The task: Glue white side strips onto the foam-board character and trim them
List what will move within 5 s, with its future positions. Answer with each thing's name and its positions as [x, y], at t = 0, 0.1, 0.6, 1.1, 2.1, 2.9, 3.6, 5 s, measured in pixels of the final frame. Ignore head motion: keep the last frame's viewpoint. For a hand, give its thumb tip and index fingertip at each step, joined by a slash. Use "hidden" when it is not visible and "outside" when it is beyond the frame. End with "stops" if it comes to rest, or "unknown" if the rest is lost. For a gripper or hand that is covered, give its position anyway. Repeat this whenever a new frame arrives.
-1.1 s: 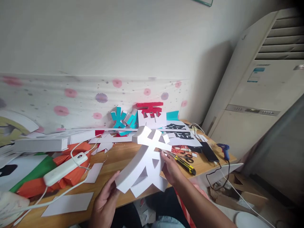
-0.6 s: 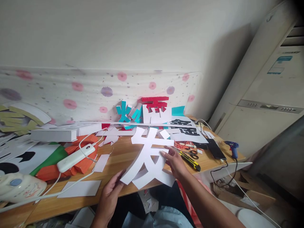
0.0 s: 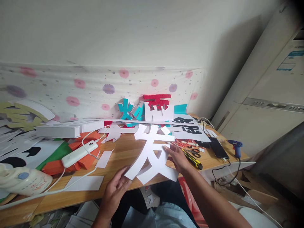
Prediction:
white foam-board 3D character: [153, 154] [152, 155] [154, 157] [154, 158] [154, 158] [151, 149] [149, 160] [153, 163]
left hand: [129, 181]/[129, 167] [128, 180]/[129, 168] [130, 181]/[132, 171] [132, 183]/[134, 173] [135, 186]/[136, 175] [132, 174]/[133, 159] [130, 172]/[132, 163] [133, 167]/[134, 157]
right hand: [164, 146]/[163, 149] [164, 146]/[162, 147] [164, 147]/[162, 149] [164, 147]/[162, 152] [165, 146]/[164, 151] [165, 149]/[165, 144] [166, 168]/[164, 151] [168, 167]/[166, 155]

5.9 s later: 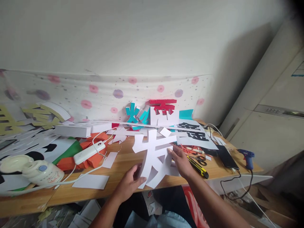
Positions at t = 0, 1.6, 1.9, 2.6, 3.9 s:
white foam-board 3D character: [154, 156] hidden [122, 158] hidden [144, 149]
right hand: [168, 148]/[164, 148] [157, 162]/[156, 167] [152, 166]/[151, 169] [159, 164]/[156, 160] [171, 152]/[169, 160]

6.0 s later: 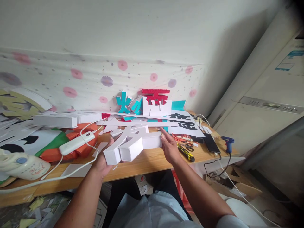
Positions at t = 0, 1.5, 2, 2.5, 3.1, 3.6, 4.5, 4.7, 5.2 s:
white foam-board 3D character: [132, 144] [131, 142] [131, 144] [131, 139] [130, 135] [133, 141] [132, 144] [132, 143] [130, 142]
left hand: [116, 139]/[122, 134] [110, 131]/[120, 142] [110, 132]/[120, 143] [110, 132]/[118, 147] [111, 136]/[119, 148] [111, 142]/[119, 134] [125, 166]/[126, 145] [126, 162]/[125, 146] [126, 157]/[123, 146]
right hand: [161, 135]/[159, 128] [157, 130]/[152, 120] [156, 129]/[152, 120] [159, 132]/[155, 119] [159, 134]/[156, 118] [164, 134]/[161, 124] [165, 144]/[161, 138] [165, 145]/[161, 138] [163, 148]/[160, 140]

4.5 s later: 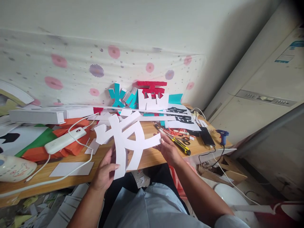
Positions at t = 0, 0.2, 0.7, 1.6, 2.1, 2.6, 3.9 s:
white foam-board 3D character: [127, 141] [127, 140] [125, 138] [117, 137] [116, 136] [113, 138] [123, 143]
left hand: [120, 164]/[120, 142] [121, 160]/[119, 142] [120, 155]/[118, 143] [118, 159]/[115, 145] [118, 158]/[115, 146] stops
right hand: [162, 140]/[158, 133] [162, 141]/[158, 134] [159, 144]/[156, 135] [159, 152]/[158, 135] [159, 153]/[158, 134] [159, 154]/[158, 135] [161, 151]/[159, 149]

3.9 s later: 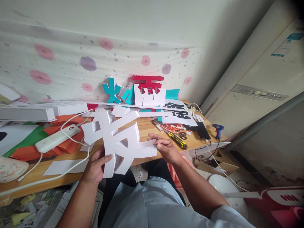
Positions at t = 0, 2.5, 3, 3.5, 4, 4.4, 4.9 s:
white foam-board 3D character: [119, 139] [129, 140] [130, 139] [120, 140] [116, 140] [126, 138] [130, 138]
left hand: [113, 154]/[113, 143] [122, 143]/[129, 142] [126, 141]/[131, 135] [116, 135]/[125, 130] [114, 139]/[125, 133] [120, 146]/[129, 139] [128, 148]/[137, 146]
right hand: [157, 146]/[155, 145] [138, 135]/[138, 117] [135, 142]/[127, 123] [134, 152]/[118, 139] [134, 155]/[133, 136] [140, 149]/[139, 138] [142, 146]/[136, 144]

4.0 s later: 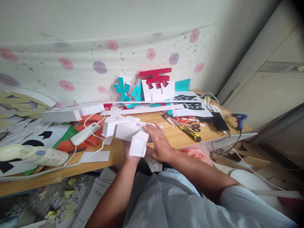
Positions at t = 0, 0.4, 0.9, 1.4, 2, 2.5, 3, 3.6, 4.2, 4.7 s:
white foam-board 3D character: [129, 133] [137, 132] [141, 131] [145, 130] [147, 127] [150, 124] [145, 126] [146, 126] stops
yellow and black utility knife: [190, 132] [190, 132] [190, 132] [190, 132] [190, 132] [190, 132] [190, 132] [189, 131] [178, 150] [179, 150]
left hand: [128, 133]/[137, 128] [132, 138]/[140, 132] [140, 140]/[148, 139] [154, 145]/[154, 142] [156, 143]/[155, 144] [160, 141]/[160, 134] [155, 140]/[160, 134] [155, 142]/[160, 135] [159, 145]/[161, 133] [159, 146]/[161, 133]
right hand: [146, 146]/[143, 128] [151, 141]/[149, 131] [153, 138]/[148, 136] [165, 141]/[159, 133] [166, 151]/[163, 144] [163, 155]/[161, 144] [178, 142]/[174, 136] [192, 134]/[191, 130] [179, 143]/[177, 147] [177, 145]/[174, 149]

